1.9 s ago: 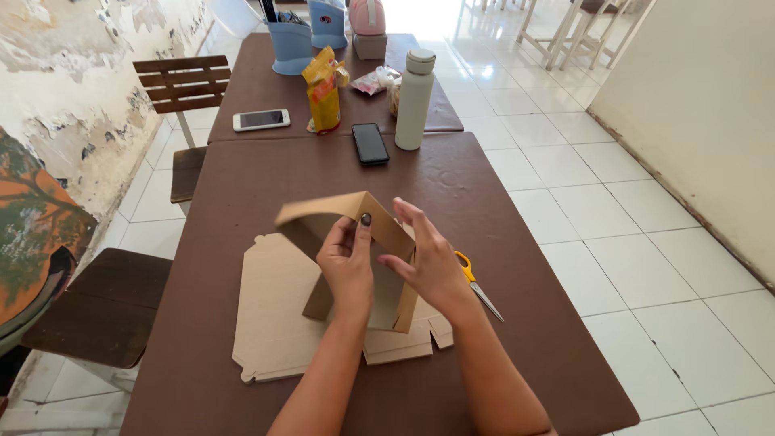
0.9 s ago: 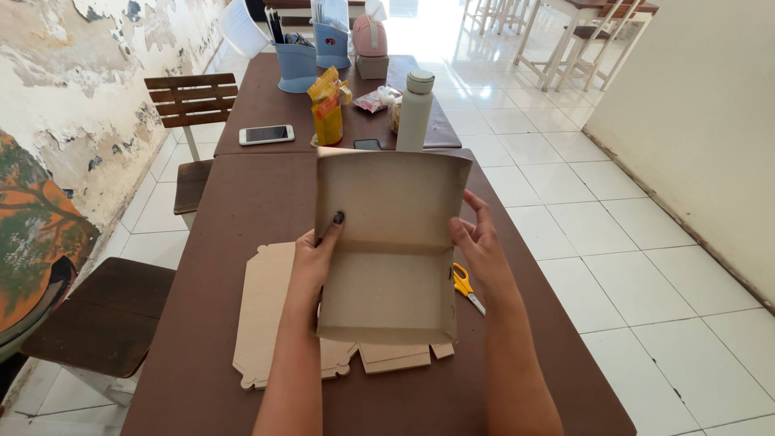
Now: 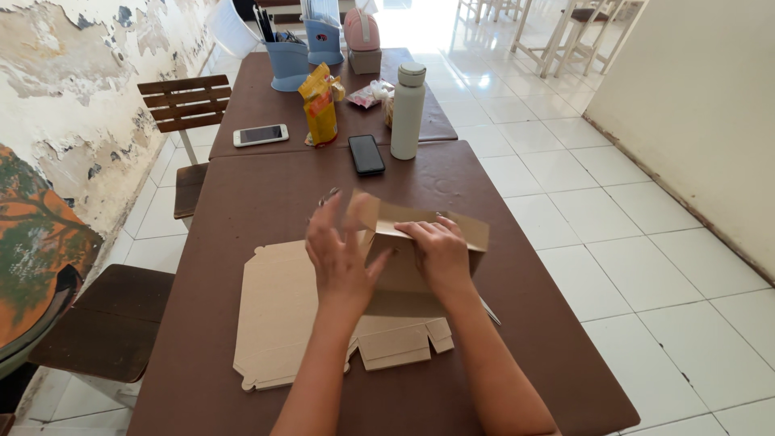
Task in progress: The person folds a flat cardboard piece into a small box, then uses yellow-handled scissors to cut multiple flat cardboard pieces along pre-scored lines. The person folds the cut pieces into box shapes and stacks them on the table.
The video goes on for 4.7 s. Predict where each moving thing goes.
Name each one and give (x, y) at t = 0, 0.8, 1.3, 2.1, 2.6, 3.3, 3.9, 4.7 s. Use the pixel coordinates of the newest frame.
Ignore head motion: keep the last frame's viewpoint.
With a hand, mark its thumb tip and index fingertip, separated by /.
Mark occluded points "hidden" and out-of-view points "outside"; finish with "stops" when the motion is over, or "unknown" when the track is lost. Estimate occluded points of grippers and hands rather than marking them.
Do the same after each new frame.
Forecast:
small brown cardboard box: (412, 257) (403, 275) (400, 270) (373, 267) (373, 271) (378, 271) (370, 255) (404, 198)
left hand: (388, 251)/(361, 204) (361, 241)/(377, 240) (361, 242)/(375, 242) (334, 232)/(344, 236) (331, 231)/(341, 233) (323, 230)/(334, 233) (307, 232)/(323, 237) (315, 221)/(276, 193)
right hand: (411, 233)/(397, 223) (395, 245)/(390, 240) (399, 238)/(395, 235) (411, 226)/(401, 227) (419, 225)/(405, 226) (430, 219)/(418, 221) (445, 207)/(471, 172) (492, 201)/(489, 180)

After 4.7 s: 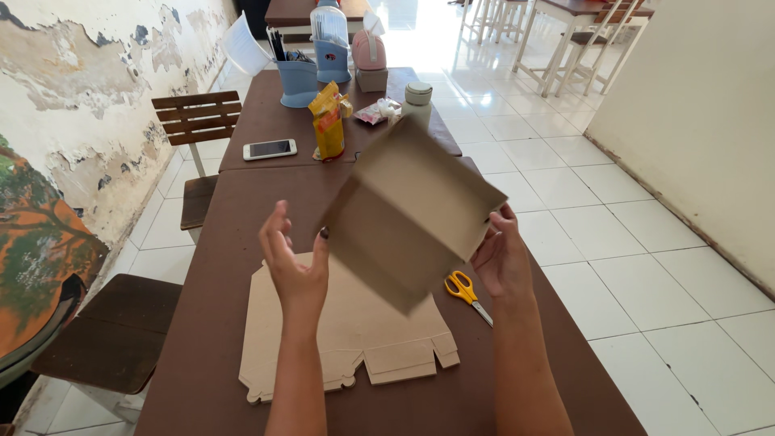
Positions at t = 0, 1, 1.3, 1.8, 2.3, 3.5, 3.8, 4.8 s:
small brown cardboard box: (409, 214) (365, 225) (388, 214) (384, 220) (401, 237) (471, 194) (454, 196) (456, 198)
left hand: (323, 237)/(285, 209) (361, 247)/(331, 207) (394, 279)/(375, 214) (387, 273)/(387, 225) (414, 283)/(353, 219) (328, 282)/(308, 251) (342, 287)/(323, 256) (400, 350)/(382, 278)
right hand: (495, 218)/(492, 198) (406, 277)/(381, 244) (416, 272)/(418, 224) (409, 284)/(405, 237) (418, 258)/(436, 226) (470, 217)/(469, 203) (453, 224)/(449, 211) (451, 299)/(469, 278)

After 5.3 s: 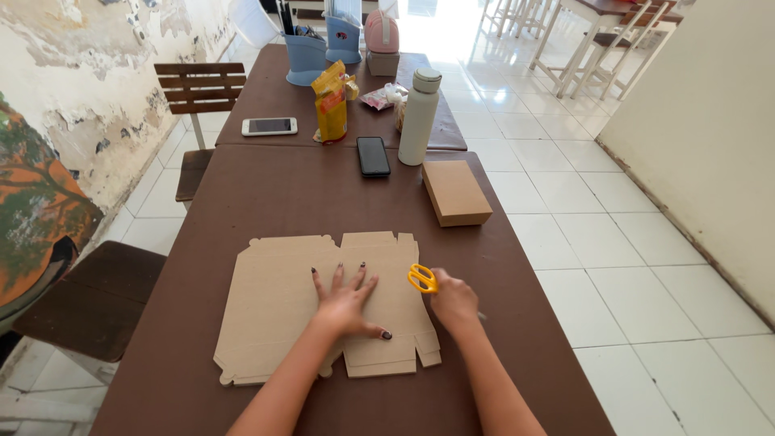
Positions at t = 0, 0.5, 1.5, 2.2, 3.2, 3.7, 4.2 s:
yellow-handled scissors: (436, 287) (419, 291) (411, 290) (406, 311) (407, 288) (396, 255) (399, 267)
flat die-cut cardboard sheet: (327, 305) (327, 305) (322, 303) (322, 305) (311, 305) stops
left hand: (382, 343)/(373, 274) (392, 324)/(386, 274) (396, 326)/(387, 274) (383, 293)/(391, 266) (393, 321)/(380, 267) (394, 324)/(369, 264) (394, 328)/(372, 270)
right hand: (437, 290)/(434, 271) (423, 296)/(422, 288) (412, 297)/(407, 262) (403, 318)/(395, 296) (404, 296)/(399, 276) (394, 256)/(389, 243) (402, 270)/(394, 256)

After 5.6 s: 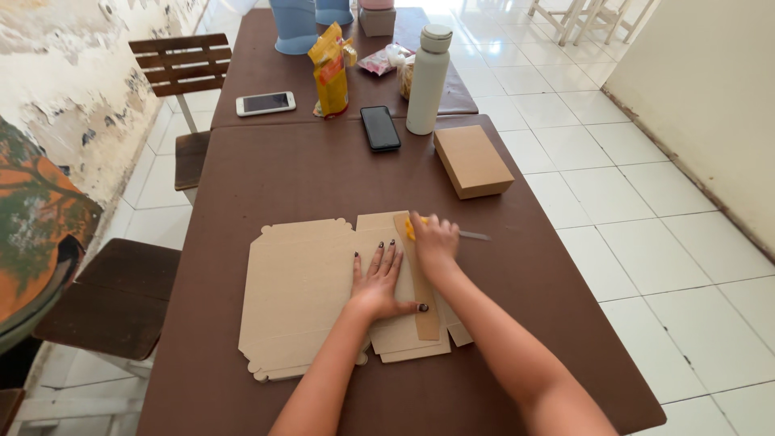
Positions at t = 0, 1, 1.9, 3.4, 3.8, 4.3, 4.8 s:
yellow-handled scissors: (432, 230) (431, 224) (439, 262) (460, 316) (452, 291) (441, 250) (443, 263)
left hand: (421, 313)/(398, 250) (423, 312)/(399, 249) (423, 314)/(399, 250) (405, 280)/(406, 250) stops
right hand: (423, 230)/(416, 216) (423, 225)/(416, 211) (429, 264)/(420, 249) (451, 310)/(436, 292) (445, 292)/(434, 276) (431, 251)/(425, 238) (437, 265)/(430, 253)

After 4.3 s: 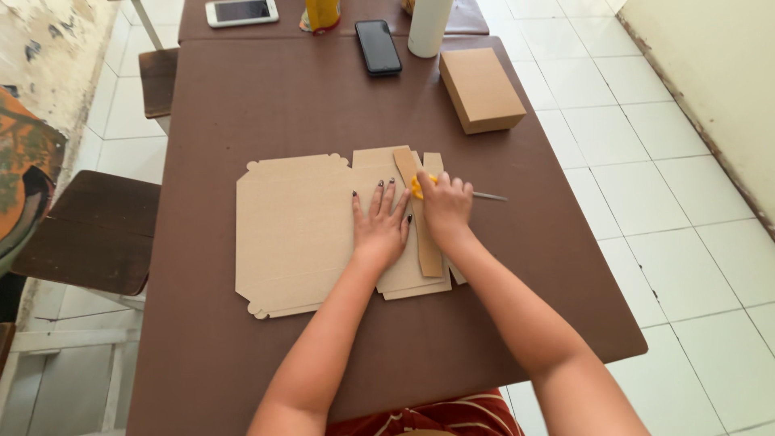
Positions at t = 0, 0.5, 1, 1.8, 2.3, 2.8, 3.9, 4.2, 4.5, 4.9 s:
yellow-handled scissors: (441, 189) (443, 203) (437, 180) (472, 221) (476, 206) (374, 220) (422, 220) (408, 162) (413, 177) (434, 264)
flat die-cut cardboard sheet: (335, 229) (330, 230) (334, 231) (331, 235) (359, 234) (333, 238) (323, 233) stops
left hand: (405, 221)/(406, 189) (404, 221)/(405, 188) (404, 221)/(406, 189) (430, 240)/(421, 195) (380, 205)/(379, 197) (322, 180)/(346, 180) (373, 207)/(364, 175) stops
right hand: (431, 190)/(424, 176) (436, 205)/(429, 193) (429, 181)/(421, 164) (452, 213)/(461, 212) (453, 215)/(468, 206) (378, 225)/(382, 212) (417, 225)/(404, 208) (405, 164)/(393, 146) (410, 182)/(397, 160) (433, 268)/(417, 249)

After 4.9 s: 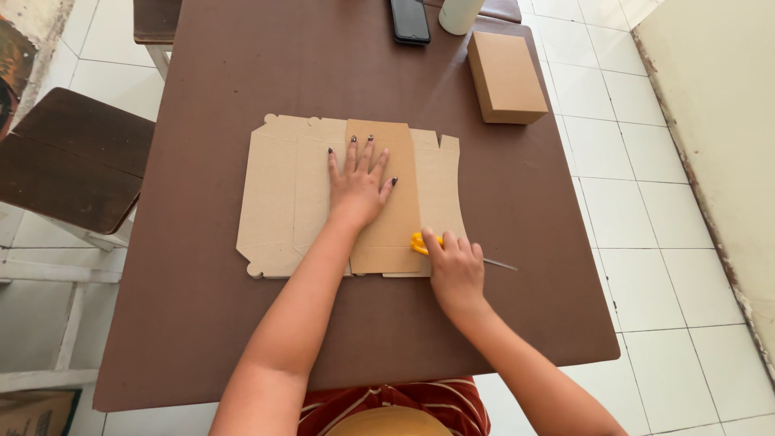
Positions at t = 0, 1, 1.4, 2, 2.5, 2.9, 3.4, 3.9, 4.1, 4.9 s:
yellow-handled scissors: (443, 248) (438, 205) (457, 218) (507, 197) (539, 208) (516, 207) (489, 211) (474, 210) (481, 211) (480, 212)
flat die-cut cardboard sheet: (331, 197) (333, 201) (333, 205) (333, 204) (361, 242) (372, 168) (365, 186) (362, 202) (362, 203) (346, 200)
left hand: (391, 181)/(384, 149) (389, 183)/(383, 150) (384, 187)/(378, 158) (321, 190)/(361, 154) (324, 150)/(324, 151) (273, 143)/(269, 130) (279, 186)/(254, 144) (437, 215)/(433, 173) (432, 219)/(430, 180) (420, 246)/(413, 166)
right hand: (441, 252)/(429, 230) (434, 209)/(423, 188) (442, 226)/(454, 194) (498, 196)/(502, 168) (531, 202)/(542, 173) (496, 191)/(514, 183) (459, 212)/(473, 199) (448, 213)/(471, 202) (460, 202)/(467, 198) (465, 210)/(475, 187)

